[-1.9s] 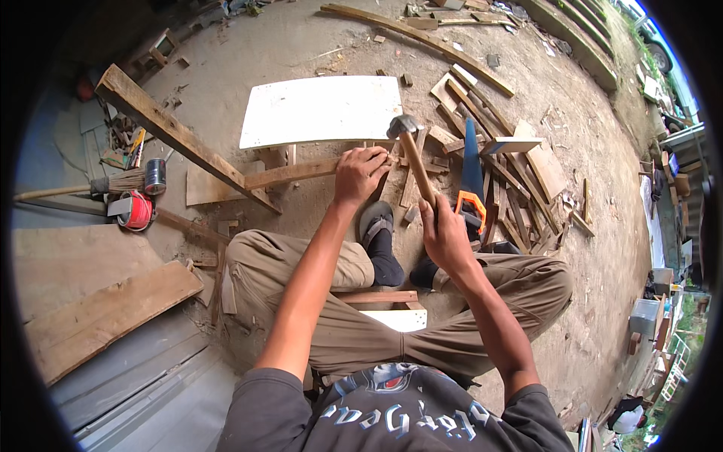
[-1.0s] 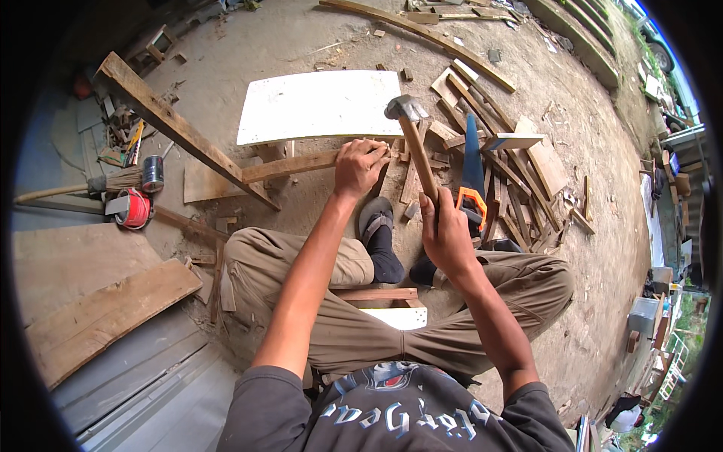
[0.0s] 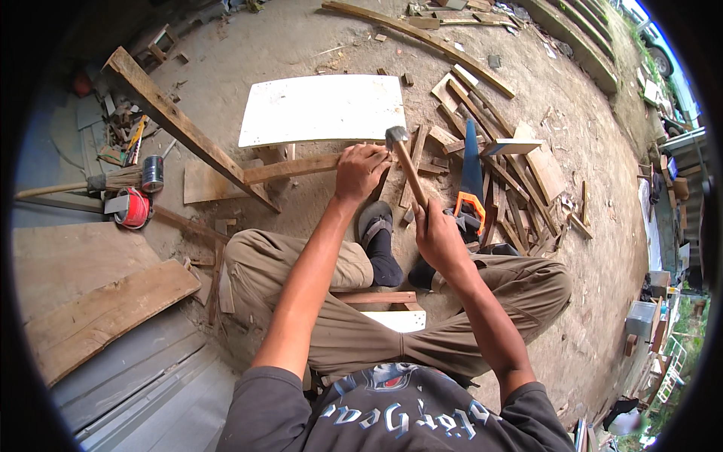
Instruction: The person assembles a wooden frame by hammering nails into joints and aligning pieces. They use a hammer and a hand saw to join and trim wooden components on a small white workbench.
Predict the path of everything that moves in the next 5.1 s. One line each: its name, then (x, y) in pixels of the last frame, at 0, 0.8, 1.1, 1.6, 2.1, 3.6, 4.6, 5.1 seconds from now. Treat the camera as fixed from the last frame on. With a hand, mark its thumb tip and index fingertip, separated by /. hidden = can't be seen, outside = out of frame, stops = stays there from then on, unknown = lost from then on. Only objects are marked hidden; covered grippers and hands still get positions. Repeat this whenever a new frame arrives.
claw hammer with wooden handle: (410, 172) (415, 158) (416, 153) (427, 169) (422, 172) (413, 161) (418, 204) (426, 209)
left hand: (389, 165)/(386, 153) (389, 167)/(376, 148) (387, 168)/(379, 146) (388, 172)/(381, 146) (390, 163)/(385, 144) (363, 167)/(361, 157) (360, 170)/(366, 156) (351, 154)/(358, 146)
right hand: (418, 206)/(426, 207) (421, 203)/(430, 207) (425, 193)/(433, 200) (430, 200)/(431, 209) (429, 205)/(430, 214) (438, 197)/(445, 189) (410, 228)/(415, 233) (427, 227)/(434, 226)

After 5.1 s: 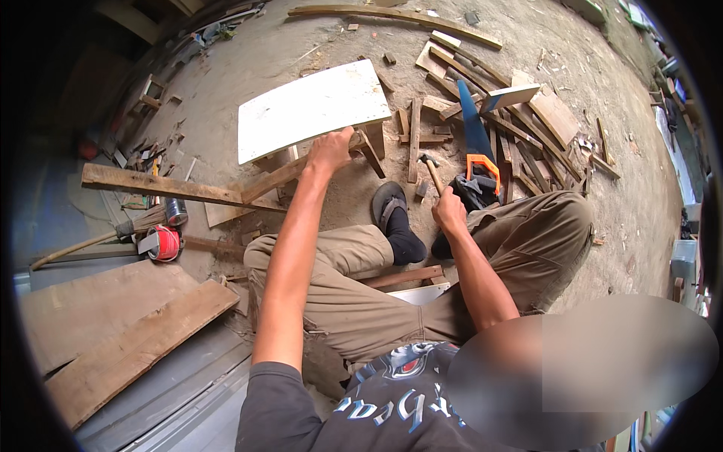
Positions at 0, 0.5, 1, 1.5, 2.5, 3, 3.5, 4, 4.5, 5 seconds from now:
claw hammer with wooden handle: (436, 181) (436, 187) (436, 187) (436, 187) (431, 159) (410, 126) (407, 112) (402, 109) (403, 131) (408, 154)
wooden frame of joined battens: (285, 174) (290, 177) (294, 180) (292, 181) (297, 179) stops
left hand: (343, 145)/(347, 136) (345, 147)/(356, 146) (356, 157)/(364, 149) (367, 158)/(362, 147) (357, 148)/(359, 149) (355, 140)/(359, 147) (357, 145)/(363, 148) stops
right hand: (439, 199)/(446, 196) (377, 179)/(396, 152) (379, 177)/(381, 168) (381, 174)/(380, 166) (429, 168)/(438, 174) (420, 151)/(427, 159) (418, 141)/(428, 146) (412, 142)/(422, 143) (414, 161)/(423, 161) (419, 177)/(432, 181)

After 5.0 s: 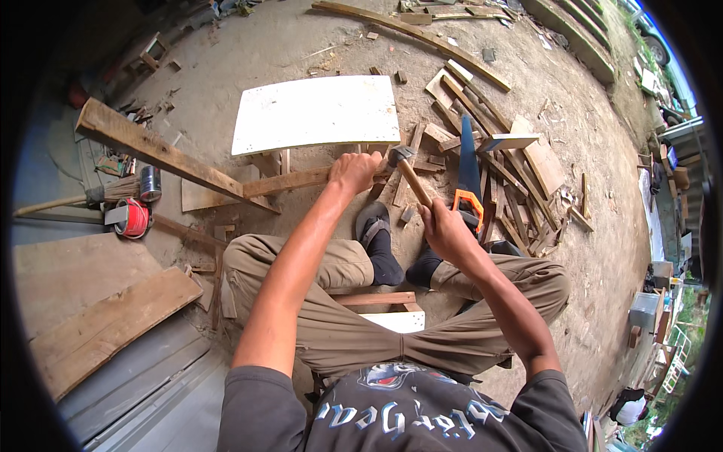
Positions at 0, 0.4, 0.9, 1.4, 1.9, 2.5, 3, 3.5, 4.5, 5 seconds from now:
claw hammer with wooden handle: (415, 183) (431, 142) (427, 194) (435, 201) (366, 135) (400, 134) (394, 139) (381, 137) (394, 159) (439, 182)
small metal nail: hidden hidden hidden hidden (369, 165) (377, 162) (371, 164) (364, 166) (375, 174) (379, 177)
left hand: (364, 159)/(368, 164) (360, 157)/(362, 162) (359, 152)/(362, 162) (346, 180)/(336, 162) (315, 176)/(313, 173) (315, 177)/(315, 172) (312, 175)/(315, 176) (309, 175)/(315, 178) (369, 190)/(370, 162) (375, 180)/(381, 170)
right hand: (422, 208)/(432, 213) (432, 176)/(437, 178) (427, 218)/(428, 217) (434, 216)/(430, 198) (396, 85)/(403, 105) (447, 100)/(448, 119) (439, 99)/(445, 122) (423, 95)/(428, 116) (373, 156)/(381, 165) (409, 116)/(420, 132)

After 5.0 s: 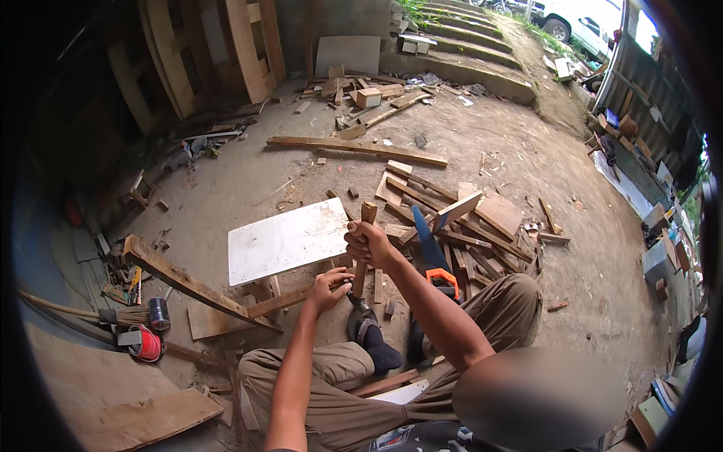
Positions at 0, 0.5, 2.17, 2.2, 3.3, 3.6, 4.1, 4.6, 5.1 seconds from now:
claw hammer with wooden handle: (361, 266) (374, 270) (429, 274) stops
wooden frame of joined battens: (287, 299) (288, 302) (270, 308) (263, 308) (255, 311) (267, 294) (270, 294) (277, 303) (284, 305)
left hand: (349, 286)/(352, 276) (351, 301)/(352, 293) (313, 295)/(287, 284) (309, 297)/(283, 285) (352, 295)/(318, 281) (357, 282)/(332, 267) (350, 290)/(331, 270) (352, 290)/(332, 273) (359, 286)/(337, 272)
right hand: (352, 228)/(364, 237) (361, 232)/(373, 239) (329, 312)/(339, 273) (327, 309)/(336, 272) (343, 296)/(348, 285) (352, 302)/(359, 272) (345, 296)/(344, 279) (347, 293)/(347, 279) (387, 315)/(388, 313)

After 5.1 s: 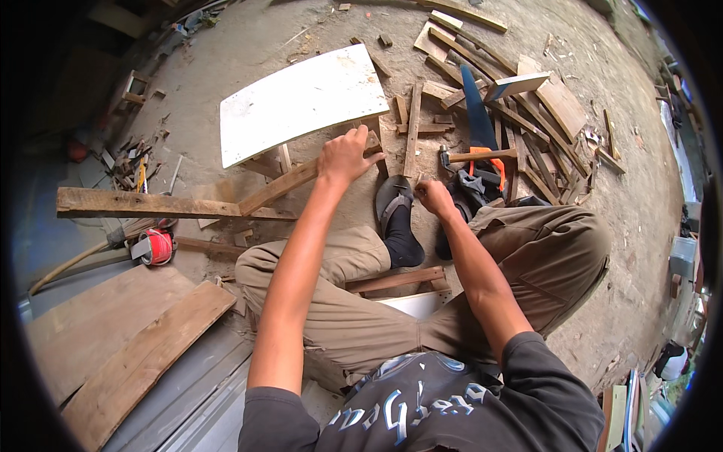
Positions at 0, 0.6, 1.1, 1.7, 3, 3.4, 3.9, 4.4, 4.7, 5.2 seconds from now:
small metal nail: hidden hidden hidden hidden (546, 162) (402, 125) (383, 132) (377, 135) stops
left hand: (386, 159)/(359, 139) (383, 158)/(357, 145) (389, 159)/(361, 148) (379, 153)/(352, 148) (377, 155)/(364, 132) (377, 153)/(368, 133) (379, 155)/(370, 131) (376, 153)/(370, 132) (372, 148)/(376, 133) (375, 142)/(373, 134)
right hand: (416, 192)/(418, 189) (406, 191)/(408, 193) (481, 169)/(487, 167) (511, 221)/(514, 223) (546, 166)/(548, 163) (401, 132)/(401, 125) (386, 138)/(386, 128) (383, 140)/(380, 131) (384, 141)/(378, 131) (380, 143)/(376, 135)

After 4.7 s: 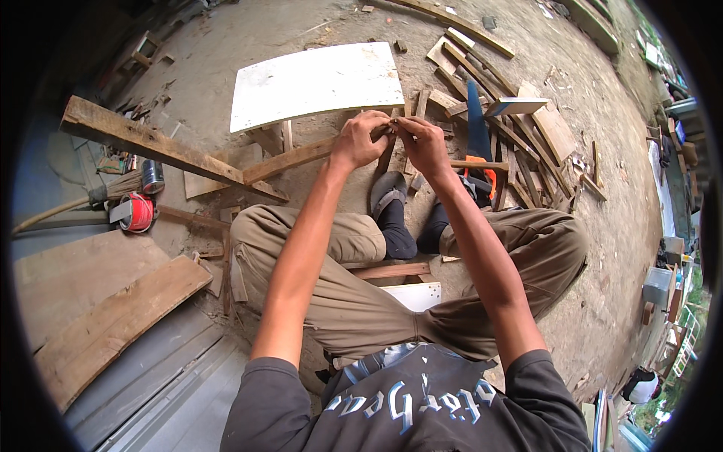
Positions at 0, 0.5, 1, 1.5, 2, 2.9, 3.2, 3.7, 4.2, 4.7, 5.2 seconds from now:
claw hammer with wooden handle: (471, 164) (471, 164) (471, 164) (469, 168) (469, 139) (433, 132) (430, 141) (425, 142) (428, 140) (419, 146) (423, 136)
right hand: (399, 130)/(395, 120) (395, 130)/(393, 122) (412, 131)/(421, 113) (472, 170)/(473, 163) (471, 155)/(475, 156) (441, 176)/(445, 146) (438, 183)/(441, 157) (435, 185)/(439, 160) (436, 184)/(440, 157) (432, 183)/(437, 156) (432, 176)/(437, 153)

